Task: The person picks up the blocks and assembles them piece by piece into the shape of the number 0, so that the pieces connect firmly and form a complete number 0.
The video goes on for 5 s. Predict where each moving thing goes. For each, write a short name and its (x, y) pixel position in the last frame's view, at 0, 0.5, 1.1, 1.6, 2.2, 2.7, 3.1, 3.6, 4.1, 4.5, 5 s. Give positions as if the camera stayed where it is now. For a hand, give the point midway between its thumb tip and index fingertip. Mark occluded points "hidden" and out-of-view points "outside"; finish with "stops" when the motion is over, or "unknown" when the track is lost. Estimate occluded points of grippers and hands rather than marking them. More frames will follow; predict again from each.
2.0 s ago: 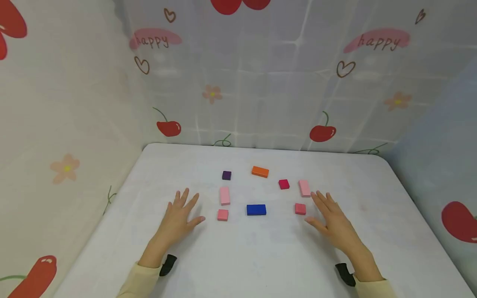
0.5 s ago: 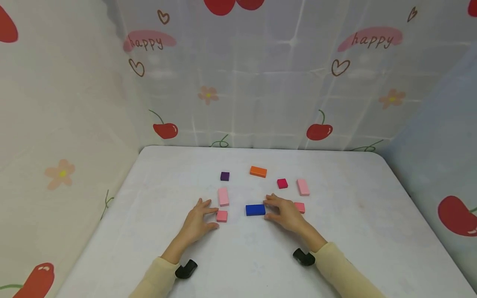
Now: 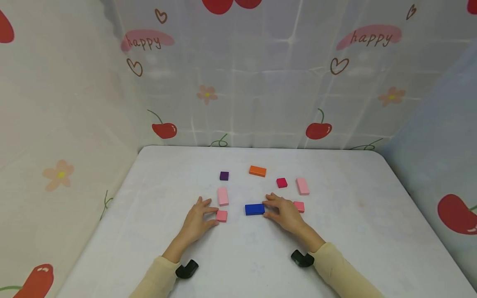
blue rectangular block: (255, 209) (254, 211) (256, 223) (256, 228) stops
coral pink square block: (222, 216) (223, 216) (229, 219) (236, 223) stops
left hand: (220, 216) (221, 218) (226, 220) (234, 224) stops
right hand: (265, 208) (265, 210) (267, 221) (267, 226) (267, 228) (267, 228) (267, 229) (267, 229) (297, 201) (302, 203) (301, 207)

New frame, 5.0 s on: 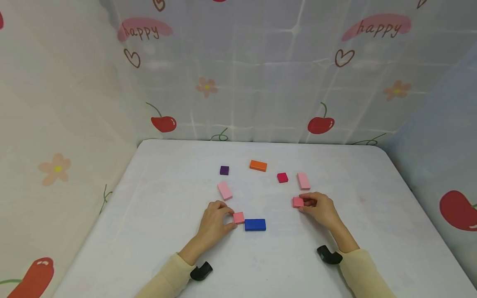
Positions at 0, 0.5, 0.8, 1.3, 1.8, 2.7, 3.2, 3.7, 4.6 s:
coral pink square block: (298, 202) (291, 205) (286, 207) (278, 213) (273, 215) stops
right hand: (302, 203) (295, 205) (291, 208) (282, 214) (277, 216) (274, 217) (275, 217) (276, 215) (309, 176)

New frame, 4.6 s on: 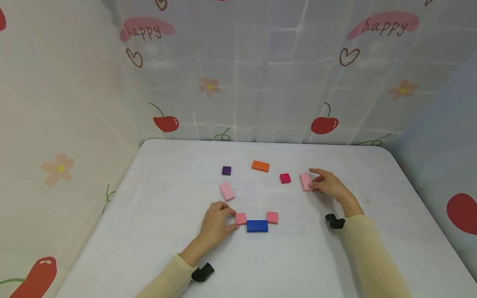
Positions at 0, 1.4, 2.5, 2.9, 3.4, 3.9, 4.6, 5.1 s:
light pink rectangular block: (306, 182) (291, 194) (274, 199) (271, 201) stops
right hand: (312, 177) (296, 194) (279, 198) (276, 199) (275, 200) (275, 199) (275, 199) (276, 204)

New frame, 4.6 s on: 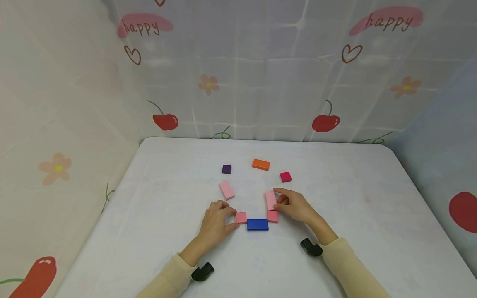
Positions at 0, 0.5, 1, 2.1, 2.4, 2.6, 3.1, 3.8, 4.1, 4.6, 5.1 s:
light pink rectangular block: (227, 190) (227, 190) (227, 190) (227, 190) (227, 190) (227, 190) (227, 190) (227, 190) (230, 190) (237, 197) (241, 200)
left hand: (240, 219) (240, 219) (239, 219) (238, 218) (230, 205) (228, 202) (224, 192) (226, 190) (230, 191) (237, 196) (240, 199)
right hand: (276, 198) (276, 203) (274, 209) stops

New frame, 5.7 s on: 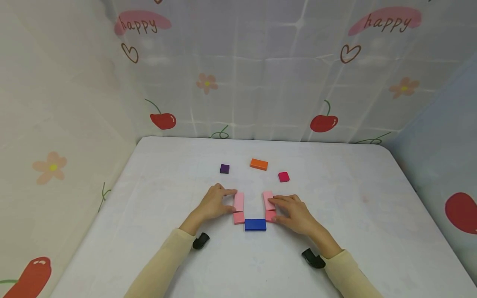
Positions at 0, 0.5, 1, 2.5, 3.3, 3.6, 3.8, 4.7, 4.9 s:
magenta square block: (284, 176) (284, 176) (284, 176) (284, 176) (282, 177) (280, 178) (275, 179) (267, 184) (266, 185)

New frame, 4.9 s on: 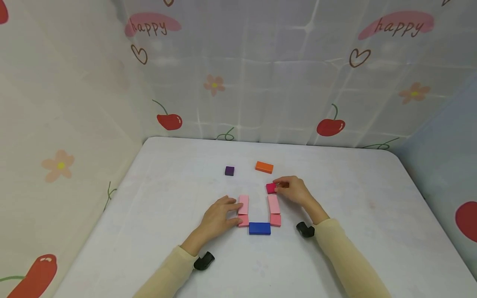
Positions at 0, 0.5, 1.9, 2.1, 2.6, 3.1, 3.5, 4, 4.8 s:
right hand: (277, 186) (276, 187) (274, 200) stops

